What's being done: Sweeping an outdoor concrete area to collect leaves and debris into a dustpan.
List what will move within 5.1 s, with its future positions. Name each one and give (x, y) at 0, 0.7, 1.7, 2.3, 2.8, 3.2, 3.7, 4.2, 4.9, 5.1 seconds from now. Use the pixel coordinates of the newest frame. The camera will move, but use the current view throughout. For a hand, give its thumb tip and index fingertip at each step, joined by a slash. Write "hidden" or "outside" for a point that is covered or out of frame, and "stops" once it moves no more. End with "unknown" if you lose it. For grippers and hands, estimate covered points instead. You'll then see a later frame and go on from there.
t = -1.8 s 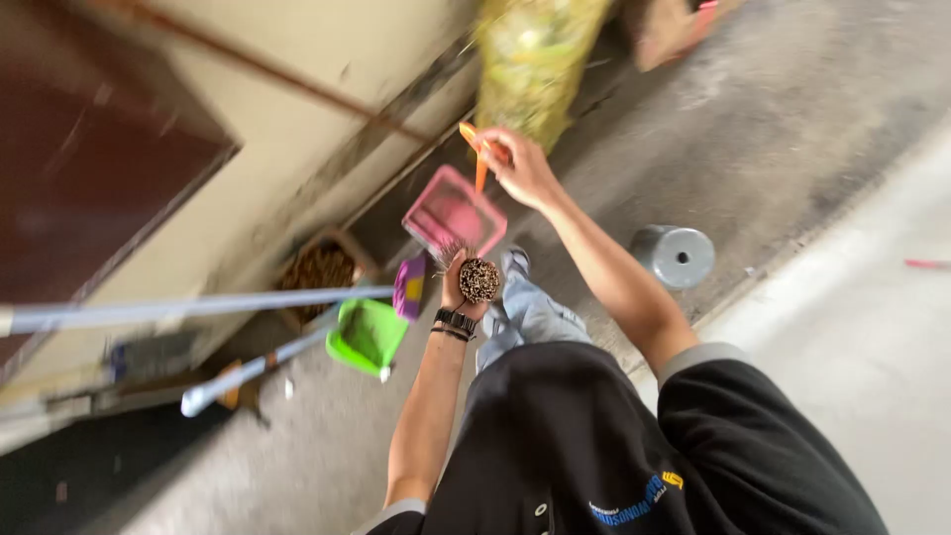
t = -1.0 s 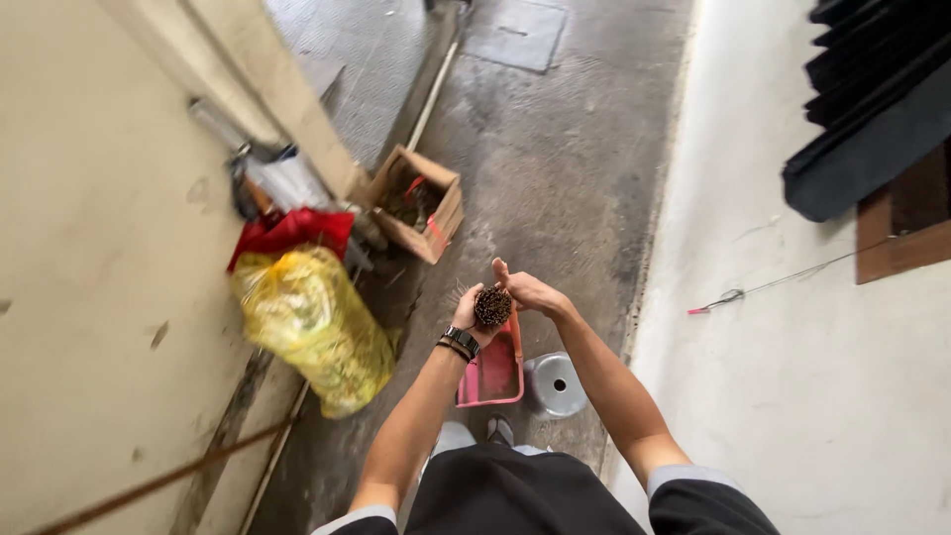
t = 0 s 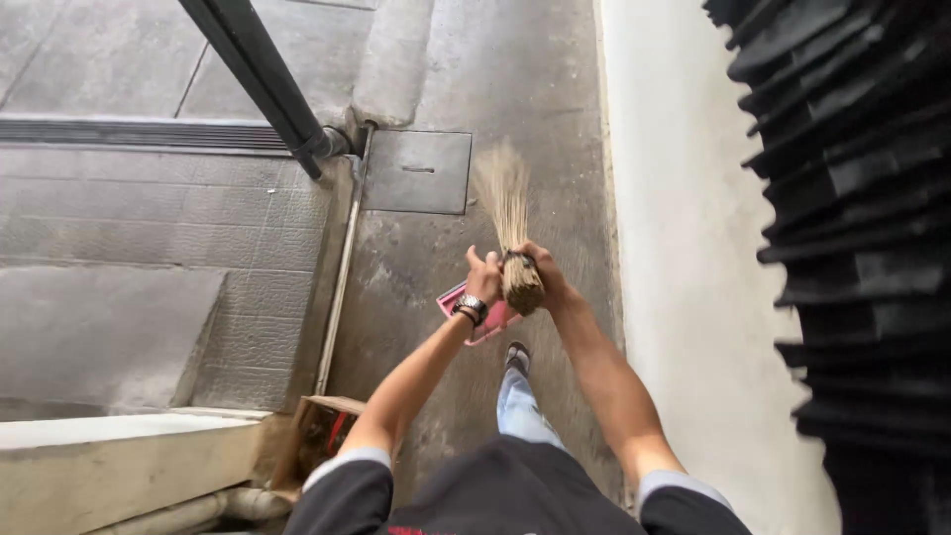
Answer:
pink dustpan with orange handle: (487, 317) (480, 101) outside outside outside outside outside outside outside outside
stick broom: (511, 226) outside outside outside outside outside outside outside outside outside
left hand: (490, 252)/(469, 247) (466, 33)/(474, 38) outside outside outside outside outside outside outside outside
right hand: (519, 247)/(502, 262) outside/(478, 3) outside outside outside outside outside outside outside outside

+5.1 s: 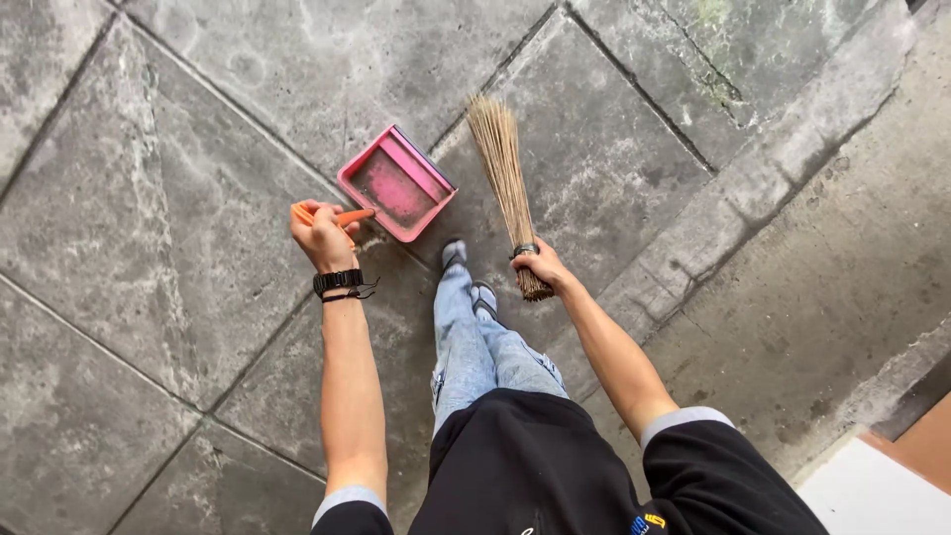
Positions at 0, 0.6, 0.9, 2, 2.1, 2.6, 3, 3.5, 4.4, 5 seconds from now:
pink dustpan with orange handle: (394, 186) (433, 17) outside outside outside outside outside outside outside outside
stick broom: (510, 195) (565, 58) (514, 74) outside outside outside outside outside outside outside
left hand: (324, 210)/(317, 202) (353, 75)/(340, 63) (369, 40)/(362, 29) outside outside outside outside outside outside outside
right hand: (514, 263)/(518, 241) (567, 123)/(590, 83) (530, 128)/(540, 96) (574, 62)/(574, 59) (574, 20)/(576, 18) outside outside outside outside outside

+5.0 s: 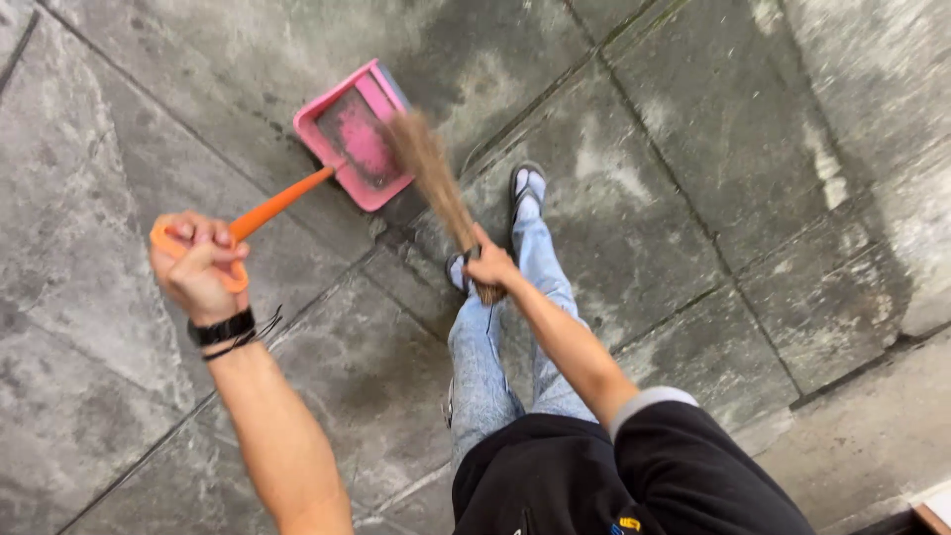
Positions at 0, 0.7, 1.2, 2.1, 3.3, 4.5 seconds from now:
pink dustpan with orange handle: (357, 137) (333, 62) (343, 70) outside outside outside
stick broom: (444, 196) (444, 155) (463, 130) (526, 69) (518, 95) (555, 22)
left hand: (220, 249)/(185, 230) (191, 172)/(157, 155) (165, 189)/(138, 152) outside outside outside
right hand: (466, 272)/(480, 224) (486, 228)/(495, 180) (479, 208)/(498, 160) (527, 185)/(551, 140) (464, 119)/(491, 128) (478, 71)/(537, 77)

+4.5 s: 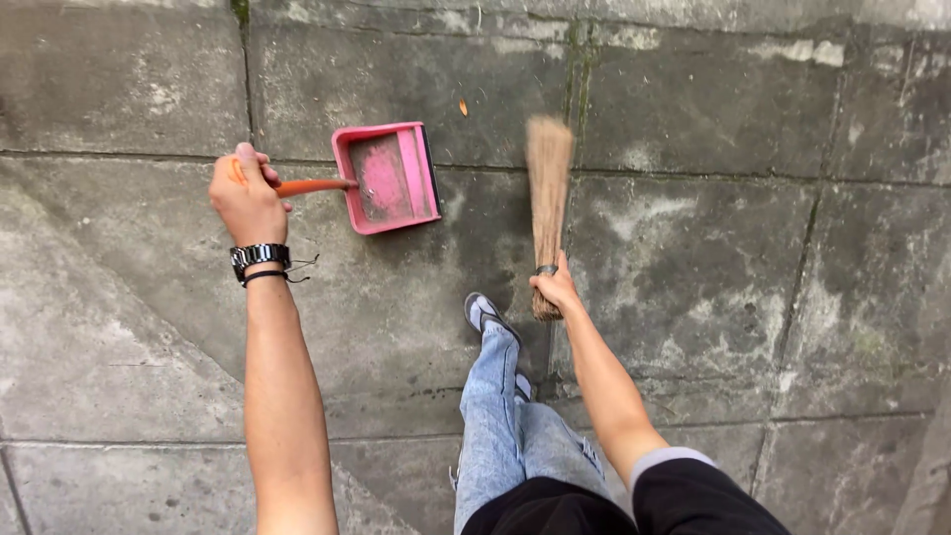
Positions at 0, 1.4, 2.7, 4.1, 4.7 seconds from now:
pink dustpan with orange handle: (383, 178) outside outside outside outside
stick broom: (548, 213) (589, 84) (581, 37) (656, 42) (638, 39)
small orange leaf: (462, 107) outside outside outside outside
left hand: (245, 143)/(264, 162) outside outside outside outside
right hand: (533, 279)/(567, 246) (572, 138)/(602, 111) (570, 121)/(602, 87) (675, 116)/(683, 85) (654, 101)/(664, 77)

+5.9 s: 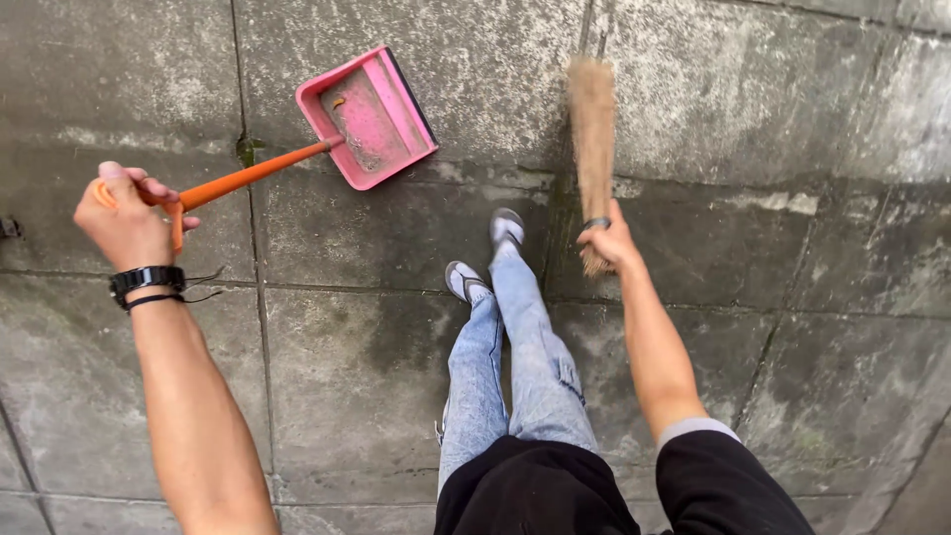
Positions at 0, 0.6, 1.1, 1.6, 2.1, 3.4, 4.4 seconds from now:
pink dustpan with orange handle: (364, 122) (290, 80) (264, 45) (257, 90) (258, 250) (226, 297) outside
stick broom: (594, 163) (414, 158) (441, 97) (468, 130) (515, 218) (383, 256) outside
small orange leaf: (337, 103) (265, 62) (230, 21) (218, 70) (226, 234) hidden hidden
left hand: (112, 164)/(145, 177) (55, 102)/(93, 114) (41, 57)/(81, 76) (43, 146)/(84, 167) (62, 318)/(93, 324) (57, 327)/(96, 326) outside
right hand: (581, 238)/(605, 198) (457, 234)/(461, 185) (452, 170)/(470, 120) (490, 204)/(502, 154) (506, 260)/(522, 244) (406, 316)/(408, 293) outside

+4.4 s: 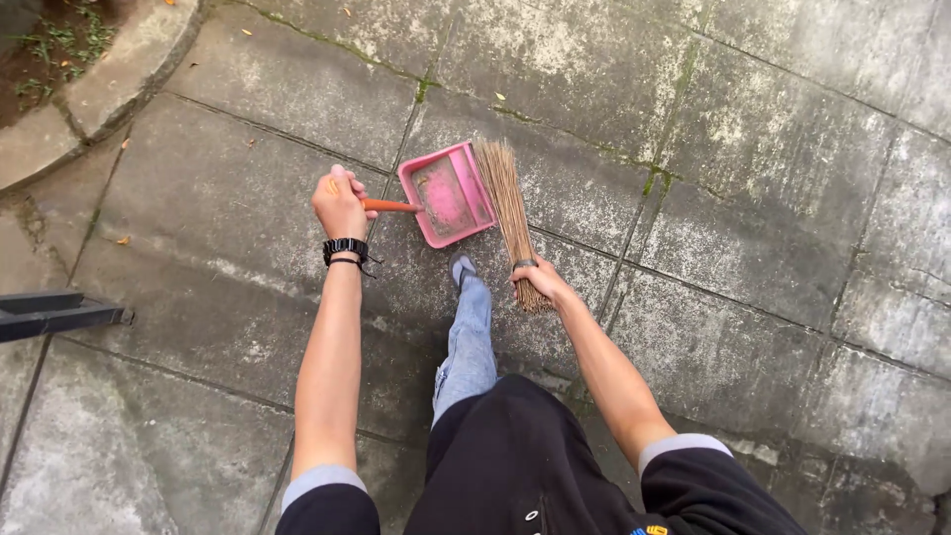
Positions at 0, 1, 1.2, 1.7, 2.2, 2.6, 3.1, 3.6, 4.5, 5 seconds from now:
pink dustpan with orange handle: (444, 195) (421, 2) outside (391, 12) outside outside outside outside outside (24, 61)
stick broom: (511, 223) (536, 81) (490, 113) (480, 102) (421, 15) outside outside outside (294, 3) (242, 26)
left hand: (337, 165)/(354, 176) (357, 1)/(371, 21) outside/(368, 18) (327, 31)/(342, 47) (195, 22)/(221, 34) outside outside outside (65, 54)/(98, 62) outside
right hand: (513, 276)/(516, 265) (540, 117)/(548, 101) (523, 145)/(517, 121) (508, 131)/(503, 117) (444, 56)/(440, 43) (414, 13)/outside (376, 8)/outside (380, 10)/outside (332, 29)/(343, 28) (274, 51)/(279, 47)

